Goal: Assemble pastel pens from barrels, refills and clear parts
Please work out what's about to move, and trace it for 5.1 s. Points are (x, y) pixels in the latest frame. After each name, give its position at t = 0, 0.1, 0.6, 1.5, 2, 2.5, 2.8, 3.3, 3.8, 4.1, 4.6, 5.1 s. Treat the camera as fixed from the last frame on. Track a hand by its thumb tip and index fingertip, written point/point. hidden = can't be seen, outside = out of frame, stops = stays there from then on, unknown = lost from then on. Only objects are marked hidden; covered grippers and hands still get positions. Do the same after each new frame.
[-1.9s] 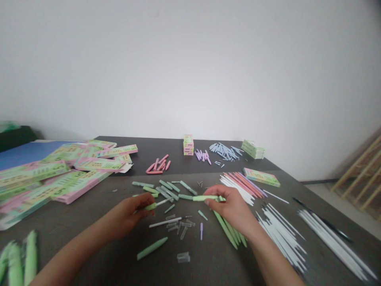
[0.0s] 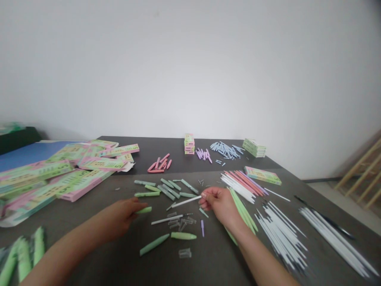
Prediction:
light green pen upper barrel: (143, 211) (144, 215) (140, 210) (128, 199) (126, 201) (138, 200) (144, 209) (144, 210) (146, 212) (146, 215) (152, 207) (146, 205)
white pen refill: (186, 201) (185, 203) (184, 207) (146, 274) outside outside outside outside outside outside outside hidden
small green pen plunger: hidden hidden (165, 212) (165, 212) (165, 212) (165, 212) (165, 212) (165, 212) (168, 212) (170, 211) (175, 211) (172, 214)
small translucent pen click part: hidden hidden hidden (144, 218) (144, 218) (144, 218) hidden hidden hidden hidden hidden (163, 207)
left hand: (139, 216)/(151, 205) (137, 218)/(148, 209) (145, 208)/(144, 211) (135, 178)/(128, 196) (135, 191)/(129, 201) (146, 202)/(139, 207) (147, 218)/(147, 212) (148, 220)/(144, 216) (145, 222)/(143, 215) (147, 222)/(145, 217) (164, 210)/(167, 208) (165, 201)/(159, 204)
right hand: (201, 192)/(202, 198) (199, 194)/(200, 199) (198, 196)/(198, 203) (167, 249)/(164, 257) outside/(159, 281) (170, 237)/(167, 239) (168, 209)/(168, 208) (165, 211)/(169, 208) (167, 208)/(162, 215) (171, 205)/(165, 205) (177, 216)/(171, 209) (168, 219)/(165, 211)

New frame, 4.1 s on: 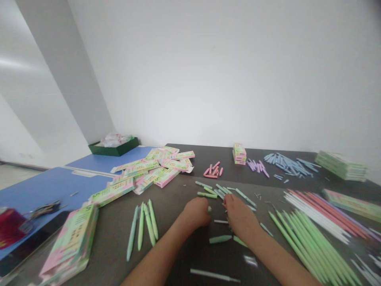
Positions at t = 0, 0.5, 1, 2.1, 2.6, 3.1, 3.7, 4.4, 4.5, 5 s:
light green pen upper barrel: (209, 209) (218, 202) (216, 199) (220, 200) (226, 205) (226, 206) (225, 207) (221, 205) (219, 202) (228, 206)
small green pen plunger: (233, 211) (240, 211) (241, 212) (241, 209) (247, 209) (248, 212) (248, 213) (241, 211) (239, 214) (244, 219)
small translucent pen click part: hidden hidden (231, 204) (237, 202) (243, 207) (244, 210) (244, 211) hidden hidden hidden
left hand: (211, 215)/(208, 210) (229, 208)/(230, 208) (232, 200)/(225, 201) (237, 200)/(231, 206) (246, 205)/(237, 214) (245, 205)/(238, 219) (244, 208)/(238, 217) (217, 189)/(218, 193) (214, 188)/(218, 190) (218, 192)/(224, 192)
right hand: (232, 206)/(226, 205) (244, 216)/(236, 209) (240, 214)/(233, 208) (245, 213)/(244, 215) (250, 213)/(242, 209) (249, 214)/(248, 215) (247, 214)/(248, 216) (249, 215)/(245, 218) (246, 219)/(244, 221) (246, 223)/(244, 223)

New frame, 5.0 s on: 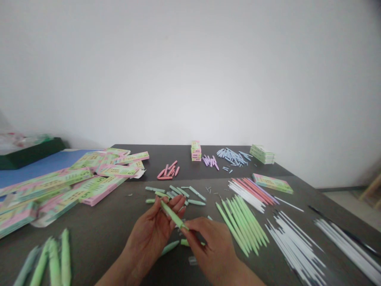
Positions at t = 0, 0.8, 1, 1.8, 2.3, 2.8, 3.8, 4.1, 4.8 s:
light green pen upper barrel: (173, 214) (191, 207) (192, 208) (200, 212) (203, 210) (192, 220) (187, 223) (164, 203) (168, 208)
left hand: (163, 200)/(168, 200) (183, 212)/(183, 219) (186, 218)/(187, 225) (165, 201)/(164, 203) (156, 205)/(156, 204) (196, 238)/(197, 229) (193, 237)/(194, 240) (171, 202)/(172, 202) (175, 205)/(175, 208)
right hand: (186, 232)/(184, 232) (206, 206)/(199, 197) (205, 209)/(197, 196) (202, 208)/(200, 195) (205, 205)/(202, 194) (195, 216)/(191, 206) (188, 226)/(187, 205) (200, 212)/(196, 213) (198, 235)/(192, 239)

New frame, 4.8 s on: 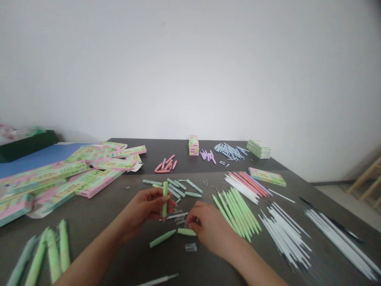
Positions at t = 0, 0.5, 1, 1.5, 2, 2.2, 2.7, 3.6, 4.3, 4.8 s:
light green pen upper barrel: (165, 199) (161, 197) (161, 196) (162, 196) (168, 195) (171, 198) (171, 199) (175, 208) (178, 209) (174, 209)
white pen refill: (158, 280) (158, 280) (158, 280) (157, 282) (190, 198) (194, 194) (196, 195) (193, 201) (189, 210) (210, 203)
left hand: (171, 196)/(172, 199) (168, 194)/(166, 185) (168, 191)/(165, 180) (169, 192)/(167, 182) (172, 201)/(176, 192) (173, 204)/(180, 201) (172, 205)/(179, 196) (177, 212)/(185, 206) (176, 212)/(185, 207) (171, 210)/(182, 206)
right hand: (193, 224)/(188, 228) (196, 221)/(191, 224) outside/(169, 271) (163, 277)/(166, 270) (207, 201)/(203, 208) (213, 196)/(210, 201) (216, 196)/(212, 200) (206, 198)/(198, 193) (205, 218)/(194, 215) (232, 212)/(226, 209)

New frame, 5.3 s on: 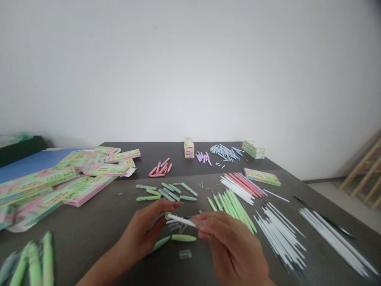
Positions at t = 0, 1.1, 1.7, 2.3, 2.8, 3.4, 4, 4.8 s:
light green pen upper barrel: (168, 216) (164, 213) (147, 217) (154, 216) (166, 229) (169, 212) (161, 202) (145, 232)
white pen refill: (183, 221) (191, 201) (182, 271) outside (166, 280) stops
left hand: (166, 215)/(177, 210) (171, 216)/(173, 211) (148, 220)/(151, 220) (155, 222)/(152, 224) (166, 234)/(171, 236) (166, 202)/(163, 194) (155, 196)/(153, 189) (166, 210)/(169, 213)
right hand: (208, 231)/(198, 227) (208, 189)/(205, 191) (176, 237)/(177, 244) (163, 271)/(161, 263) (169, 217)/(164, 224) (178, 213)/(172, 217) (176, 212)/(168, 216) (179, 209)/(179, 213)

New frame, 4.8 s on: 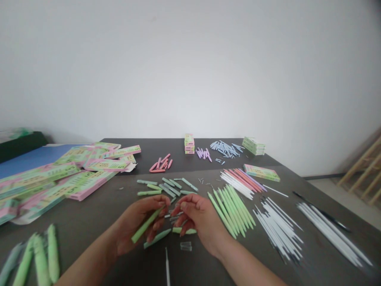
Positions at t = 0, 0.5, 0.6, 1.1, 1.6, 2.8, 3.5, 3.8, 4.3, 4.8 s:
light green pen upper barrel: (146, 225) (156, 237) (158, 233) (144, 211) (153, 216) (169, 231) (153, 202) (139, 201) (149, 197) (153, 198)
left hand: (167, 203)/(169, 206) (180, 208)/(177, 218) (177, 204)/(176, 212) (150, 194)/(151, 191) (159, 195)/(162, 205) (186, 235)/(194, 232) (152, 188)/(157, 196) (151, 189)/(156, 188) (166, 196)/(165, 202) (150, 182)/(158, 196)
right hand: (180, 203)/(179, 206) (181, 205)/(177, 213) (182, 202)/(180, 210) (173, 211)/(173, 217) (180, 204)/(180, 208) unknown

